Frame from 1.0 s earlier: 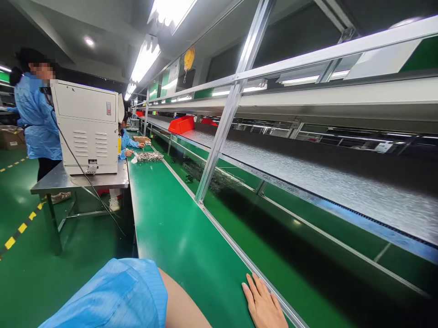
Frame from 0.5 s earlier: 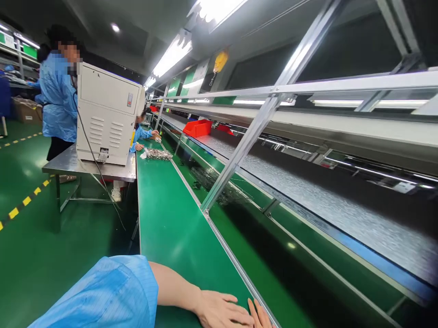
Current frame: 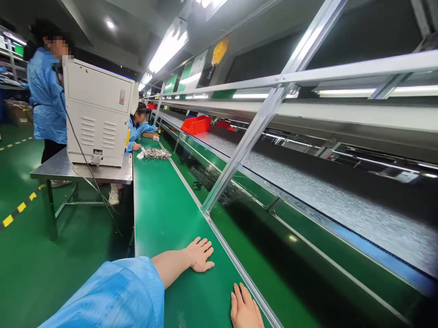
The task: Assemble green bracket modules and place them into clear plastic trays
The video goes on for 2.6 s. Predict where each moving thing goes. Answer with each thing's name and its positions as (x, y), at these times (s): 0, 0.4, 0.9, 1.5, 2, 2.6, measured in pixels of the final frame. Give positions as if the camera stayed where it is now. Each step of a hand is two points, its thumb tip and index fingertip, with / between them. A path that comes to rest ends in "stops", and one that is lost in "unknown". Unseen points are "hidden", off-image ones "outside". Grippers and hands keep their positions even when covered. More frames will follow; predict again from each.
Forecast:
left hand: (213, 266)/(214, 252) (218, 256)/(215, 241) (215, 255)/(210, 241) stops
right hand: (233, 290)/(230, 284) (223, 293)/(218, 283) (225, 300)/(220, 289) stops

